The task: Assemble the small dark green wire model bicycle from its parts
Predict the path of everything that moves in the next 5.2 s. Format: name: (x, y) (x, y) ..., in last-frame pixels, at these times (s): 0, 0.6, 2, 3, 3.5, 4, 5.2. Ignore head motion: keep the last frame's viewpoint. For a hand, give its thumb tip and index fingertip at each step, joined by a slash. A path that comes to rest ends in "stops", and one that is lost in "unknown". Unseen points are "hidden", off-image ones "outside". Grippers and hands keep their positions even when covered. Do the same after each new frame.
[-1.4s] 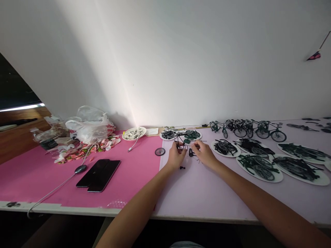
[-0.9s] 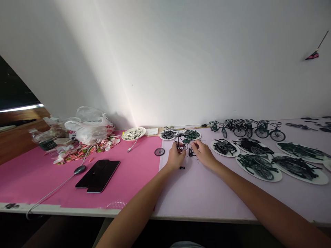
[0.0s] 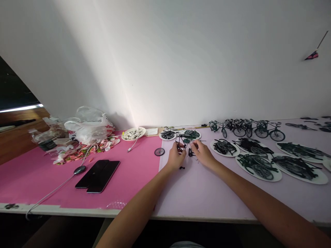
right hand: (191, 144)/(192, 147) (189, 145)/(190, 149) (202, 151)/(205, 149) (198, 152)/(197, 149) (194, 151)/(196, 149) (188, 149)/(198, 146) (188, 145)/(197, 146)

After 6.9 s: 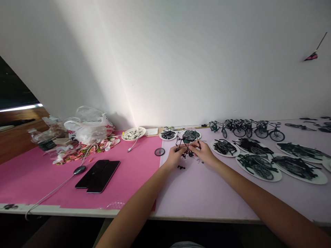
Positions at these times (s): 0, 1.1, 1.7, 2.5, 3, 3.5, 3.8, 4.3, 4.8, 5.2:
small thin screwdriver: (199, 144) (199, 144) (198, 145) (196, 146) (194, 148) (196, 144) (203, 138) (197, 145) stops
small dark bicycle rear rack: (191, 154) (191, 154) (191, 154) (191, 154) (192, 152) (191, 148) (194, 145) (187, 152) stops
left hand: (188, 147)/(189, 146) (190, 147)/(189, 146) (188, 146)/(188, 146) (186, 147)/(186, 144) (185, 147)/(183, 143) (184, 146)/(182, 142) (184, 146)/(182, 143) (185, 148)/(184, 144) stops
right hand: (188, 146)/(197, 147) (188, 145)/(199, 147) (188, 146)/(198, 148) (192, 150)/(197, 149) (190, 155)/(195, 153) (193, 145)/(197, 149) (199, 139)/(201, 144) (190, 145)/(196, 148) (188, 147)/(196, 149) (188, 147)/(197, 149)

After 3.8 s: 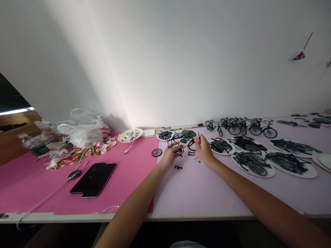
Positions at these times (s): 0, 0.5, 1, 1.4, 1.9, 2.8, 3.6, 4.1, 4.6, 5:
dark green model bicycle frame: (174, 144) (175, 144) (175, 143) (176, 143) (175, 144) (178, 145) (178, 146) (178, 146) (176, 144) (167, 141)
small thin screwdriver: (199, 138) (194, 145) (193, 145) (194, 145) (193, 145) (198, 140) (197, 141) (197, 141) (197, 141) (186, 151)
small dark bicycle rear rack: (190, 145) (183, 152) (182, 153) (182, 154) (182, 153) (186, 152) (185, 150) (185, 150) (183, 148) (174, 141)
left hand: (181, 146)/(179, 143) (182, 148)/(180, 144) (182, 148)/(180, 145) (183, 149)/(181, 145) (182, 150)/(180, 144) (188, 151)/(186, 147) (190, 154)/(186, 148) (190, 154)/(186, 148) (187, 152)/(183, 146) (177, 145)/(172, 141)
right hand: (195, 138)/(197, 143) (186, 145)/(193, 148) (184, 147)/(192, 149) (184, 147)/(193, 149) (184, 147)/(194, 148) (186, 144)/(197, 144) (185, 144)/(196, 144) (185, 144)/(196, 145) (188, 142)/(196, 145) (183, 156)/(187, 156)

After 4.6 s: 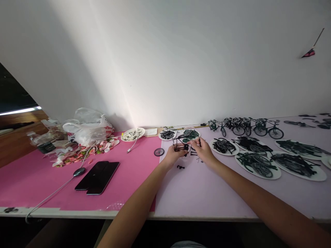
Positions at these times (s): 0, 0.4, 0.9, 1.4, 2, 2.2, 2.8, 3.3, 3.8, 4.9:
dark green model bicycle frame: (179, 144) (170, 140) (171, 141) (173, 141) (172, 142) (172, 141) (173, 142) (179, 144) stops
small thin screwdriver: (200, 141) (188, 151) (187, 154) (188, 152) (189, 152) (188, 152) (190, 147) (195, 143) (195, 144) (198, 144)
small dark bicycle rear rack: (186, 147) (176, 141) (178, 142) (179, 143) (179, 143) (179, 143) (179, 144) (185, 147) (185, 147) hidden
left hand: (189, 151)/(185, 146) (179, 144)/(174, 140) (181, 146)/(176, 142) (183, 146)/(177, 142) (183, 147)/(178, 143) (183, 147)/(178, 143) (183, 148)/(178, 143) (189, 151)/(185, 146) stops
right hand: (191, 141)/(198, 145) (185, 156)/(189, 155) (184, 157)/(187, 157) (185, 157)/(188, 156) (187, 156)/(189, 156) (186, 157)/(188, 157) (187, 153)/(190, 151) (188, 147)/(194, 147) stops

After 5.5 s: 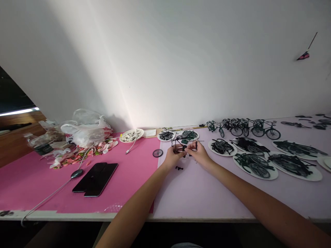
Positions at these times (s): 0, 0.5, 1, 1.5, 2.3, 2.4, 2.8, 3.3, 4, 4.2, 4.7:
small thin screwdriver: (197, 145) (196, 145) (194, 145) (193, 147) (190, 150) (190, 150) (190, 149) stops
left hand: (188, 153)/(183, 147) (186, 152)/(183, 147) (187, 152)/(182, 147) (183, 148)/(180, 145) (182, 148)/(180, 145) (181, 148)/(179, 145) (182, 151)/(181, 147) stops
right hand: (185, 148)/(195, 147) (185, 148)/(194, 147) (184, 148)/(194, 149) (188, 144)/(191, 152) (185, 148)/(188, 152) (185, 148)/(188, 152) (185, 149)/(185, 150) (187, 150)/(189, 150) stops

